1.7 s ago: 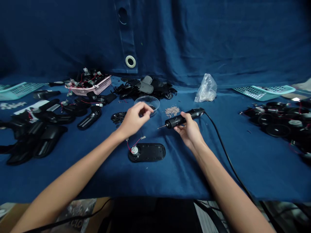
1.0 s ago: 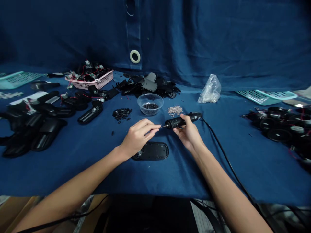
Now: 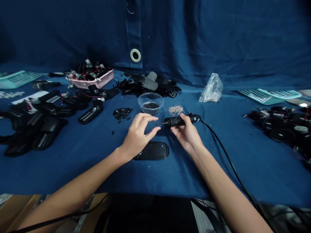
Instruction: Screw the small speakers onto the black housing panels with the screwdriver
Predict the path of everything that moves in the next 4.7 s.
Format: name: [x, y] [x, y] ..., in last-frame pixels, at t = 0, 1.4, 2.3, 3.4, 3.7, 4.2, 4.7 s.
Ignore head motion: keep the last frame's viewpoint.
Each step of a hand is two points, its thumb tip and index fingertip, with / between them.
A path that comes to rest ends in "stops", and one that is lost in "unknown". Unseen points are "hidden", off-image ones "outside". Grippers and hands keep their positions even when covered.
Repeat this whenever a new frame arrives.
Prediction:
black corded electric screwdriver: [181, 120] [185, 94] [163, 98] [159, 102] stops
black oblong housing panel: [153, 151] [159, 145] stops
left hand: [158, 128]/[158, 120] [154, 156]/[154, 137] [154, 156]/[153, 137] stops
right hand: [180, 114]/[178, 119] [167, 101]/[170, 100] [145, 113]/[151, 105] [142, 115]/[147, 111] [145, 114]/[147, 111] stops

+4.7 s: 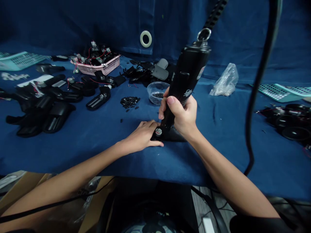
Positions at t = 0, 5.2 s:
black corded electric screwdriver: [184, 84] [195, 116]
small speaker with red wires: [158, 132] outside
left hand: [165, 145]/[161, 128] [33, 78]/[35, 76]
right hand: [166, 97]/[165, 97] [222, 138]/[219, 134]

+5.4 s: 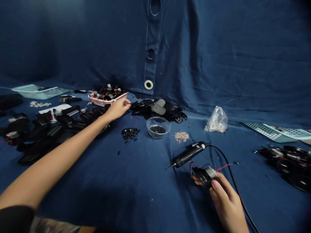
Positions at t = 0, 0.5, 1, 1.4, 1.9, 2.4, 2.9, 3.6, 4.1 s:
black oblong housing panel: hidden [158, 107] [162, 109] [160, 101] [152, 128] [140, 171] [138, 176] [144, 178] [152, 177]
small speaker with red wires: [207, 175] [202, 177] [194, 178] [186, 173] [177, 172] [177, 172] [166, 181] [159, 177] [160, 176]
left hand: [130, 106]/[131, 104] [156, 102]/[153, 101] [162, 104]/[160, 103] [162, 95]/[162, 94] [143, 153]/[146, 151] [143, 186]/[151, 161] [140, 192]/[149, 167] [145, 192]/[148, 176] [148, 192]/[151, 179]
right hand: [210, 181]/[206, 175] [206, 180]/[204, 175] [189, 179]/[196, 173] [194, 185]/[188, 169] [178, 184]/[177, 167] [183, 170]/[186, 177] [167, 183]/[173, 176] [165, 184]/[157, 171] [159, 182]/[159, 175]

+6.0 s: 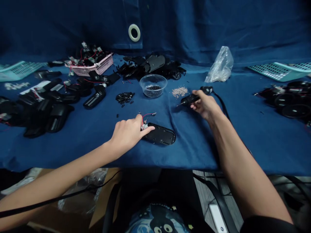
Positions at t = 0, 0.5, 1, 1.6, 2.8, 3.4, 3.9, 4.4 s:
black corded electric screwdriver: [195, 97] [196, 97] [200, 93] [202, 93] [195, 96] [191, 98] stops
black oblong housing panel: [158, 134] [155, 134] [158, 126] [160, 124] stops
left hand: [152, 128]/[138, 126] [148, 145]/[153, 120] [150, 140]/[152, 121] [151, 95]/[152, 93] [167, 103]/[171, 100] [167, 104]/[168, 105] [164, 102]/[166, 102] [166, 101]/[165, 103]
right hand: [193, 92]/[194, 94] [196, 91]/[195, 96] [201, 87]/[200, 93] [204, 85]/[201, 94] [197, 89]/[193, 97] [194, 91]/[190, 98] [194, 91]/[187, 99] [191, 92]/[185, 99]

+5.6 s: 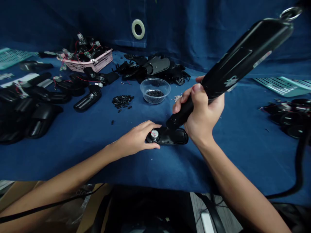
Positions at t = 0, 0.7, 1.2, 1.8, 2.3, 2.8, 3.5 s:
black corded electric screwdriver: [226, 72] [215, 78] [215, 80] [186, 77] [191, 77] [192, 79] [193, 80]
right hand: [197, 84]/[199, 82] [187, 87]/[192, 87] [189, 90]/[193, 87] [159, 104]/[161, 98] [164, 101]/[166, 101] [165, 105]/[166, 101] [169, 102]/[166, 96]

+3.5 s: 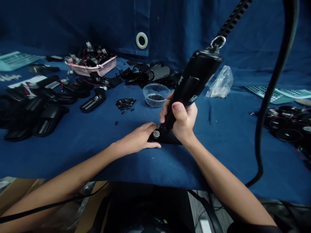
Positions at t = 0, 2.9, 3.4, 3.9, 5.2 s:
black corded electric screwdriver: [190, 87] [211, 126] stops
left hand: [162, 146]/[162, 129] [115, 147]/[118, 143] [116, 144]/[119, 142] [144, 142]/[149, 137] [158, 146]/[159, 132]
right hand: [172, 104]/[169, 100] [305, 121]/outside unknown

